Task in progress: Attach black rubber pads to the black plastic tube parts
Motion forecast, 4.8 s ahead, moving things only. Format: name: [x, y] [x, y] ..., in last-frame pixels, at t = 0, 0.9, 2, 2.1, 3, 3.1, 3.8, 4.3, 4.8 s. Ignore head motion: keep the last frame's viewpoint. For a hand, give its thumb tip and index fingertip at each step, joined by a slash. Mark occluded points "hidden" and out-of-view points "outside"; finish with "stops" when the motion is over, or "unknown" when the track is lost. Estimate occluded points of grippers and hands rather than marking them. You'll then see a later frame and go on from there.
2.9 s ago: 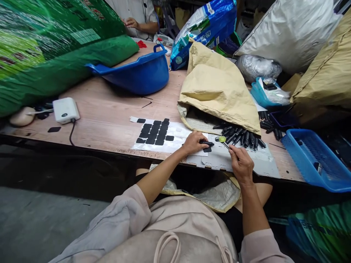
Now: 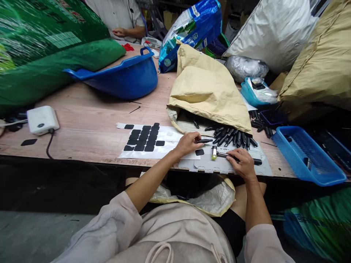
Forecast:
small mallet with yellow head: [233, 156] [229, 148] [233, 157] [234, 158] [223, 159] [220, 156] [224, 153] [219, 158] [219, 160]
black plastic tube: [204, 141] [204, 145] [207, 142] [206, 140] [201, 148] stops
left hand: [202, 144]/[200, 141] [202, 147]/[201, 144] [210, 146]/[207, 145] [209, 141]/[206, 141] [201, 149]/[203, 146] stops
right hand: [228, 155]/[227, 153] [227, 150]/[223, 143] [232, 157]/[230, 152] [233, 159]/[231, 153] [221, 156]/[217, 149] [219, 156]/[215, 149] [222, 150]/[219, 143] [218, 155]/[214, 149] [219, 156]/[214, 150]

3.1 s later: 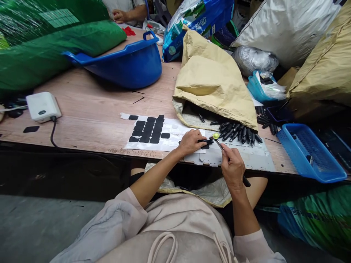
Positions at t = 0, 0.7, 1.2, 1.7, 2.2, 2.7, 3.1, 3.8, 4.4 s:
small mallet with yellow head: [225, 151] [230, 148] [225, 153] [224, 154] [230, 155] [233, 156] [234, 157] [234, 156] [223, 151]
right hand: [225, 151]/[221, 144] [229, 145]/[225, 138] [224, 150]/[219, 144] [225, 151]/[220, 145] [228, 152]/[223, 146] [233, 154]/[229, 147] [233, 155]/[230, 148] [232, 153]/[230, 147] [220, 149]/[217, 143]

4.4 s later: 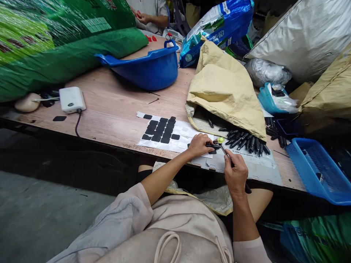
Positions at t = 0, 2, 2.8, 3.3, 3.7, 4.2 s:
small mallet with yellow head: [230, 159] [241, 159] [243, 160] [243, 159] [243, 159] [236, 155]
black plastic tube: [211, 123] [211, 123] [209, 123] [210, 142] [212, 145] [212, 144]
right hand: [227, 156]/[224, 149] [237, 155]/[234, 151] [237, 155]/[234, 151] [237, 155]/[235, 151] [237, 155]/[235, 151] [236, 154]/[232, 145]

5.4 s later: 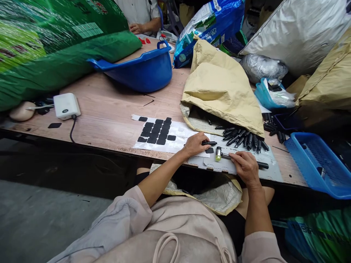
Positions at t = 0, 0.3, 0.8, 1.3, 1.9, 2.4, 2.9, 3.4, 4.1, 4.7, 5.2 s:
small mallet with yellow head: [239, 159] [238, 159] [238, 158] [238, 159] [239, 159] [238, 159] [231, 155] [233, 154] [240, 159] stops
black plastic tube: [220, 128] [220, 128] [220, 128] [220, 128] [219, 128] [209, 143] [210, 143] [210, 144] [209, 140] [215, 175] hidden
left hand: [209, 146]/[209, 143] [212, 146]/[211, 145] [187, 182]/[188, 179] [210, 135]/[213, 132] [211, 134]/[212, 133] [209, 147]/[210, 143] [212, 147]/[210, 144] [211, 147]/[211, 144] [210, 138]/[207, 143] [214, 176]/[212, 172] [198, 191]/[200, 189]
right hand: [234, 158]/[229, 154] [232, 156]/[229, 153] [232, 157]/[229, 153] [233, 157]/[229, 153] [232, 157]/[229, 153] [233, 157]/[229, 154] [229, 153]/[223, 145] [231, 153]/[226, 145] [233, 155]/[230, 152] stops

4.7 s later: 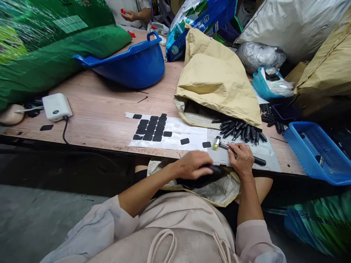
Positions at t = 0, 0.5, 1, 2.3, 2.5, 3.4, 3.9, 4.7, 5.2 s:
small mallet with yellow head: [237, 151] [237, 152] [237, 152] [236, 152] [236, 152] [237, 152] [241, 150] [230, 152] [232, 147]
left hand: [211, 170]/[210, 166] [197, 185]/[199, 183] [198, 114]/[196, 112] [197, 142]/[207, 134] [198, 138]/[209, 138] [200, 142]/[203, 138] [204, 142]/[205, 140] stops
right hand: [230, 149]/[227, 145] [230, 149]/[228, 145] [229, 149]/[228, 145] [229, 150]/[228, 146] [230, 150]/[228, 145] [230, 148]/[228, 145] [235, 147]/[234, 142] [227, 149]/[221, 143] [229, 142]/[225, 136]

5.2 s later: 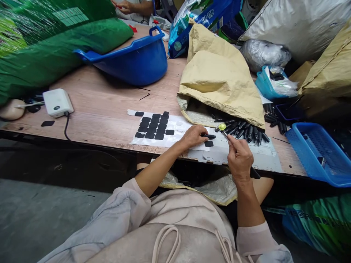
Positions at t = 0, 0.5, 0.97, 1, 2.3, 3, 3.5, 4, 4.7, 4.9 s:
small mallet with yellow head: [235, 146] [240, 143] [240, 145] [240, 145] [227, 147] [237, 149] [238, 153] [238, 153] [235, 152] [233, 151]
black plastic tube: [207, 136] [208, 137] [208, 137] [208, 136] [207, 133] [208, 133] [206, 128] [206, 132] [206, 138] [208, 137]
left hand: [207, 138]/[208, 137] [206, 139]/[207, 138] [207, 138]/[207, 137] [207, 138]/[207, 137] [208, 135]/[209, 134] [209, 132]/[207, 135] [207, 125]/[201, 133] [207, 129]/[203, 136] [206, 139]/[207, 136] [207, 139]/[208, 136]
right hand: [232, 142]/[228, 135] [235, 142]/[231, 133] [237, 141]/[234, 133] [237, 141]/[234, 134] [229, 142]/[223, 136] [235, 144]/[232, 138] [237, 149]/[235, 142] [237, 149]/[234, 142] [233, 148]/[230, 142] [230, 147]/[228, 141]

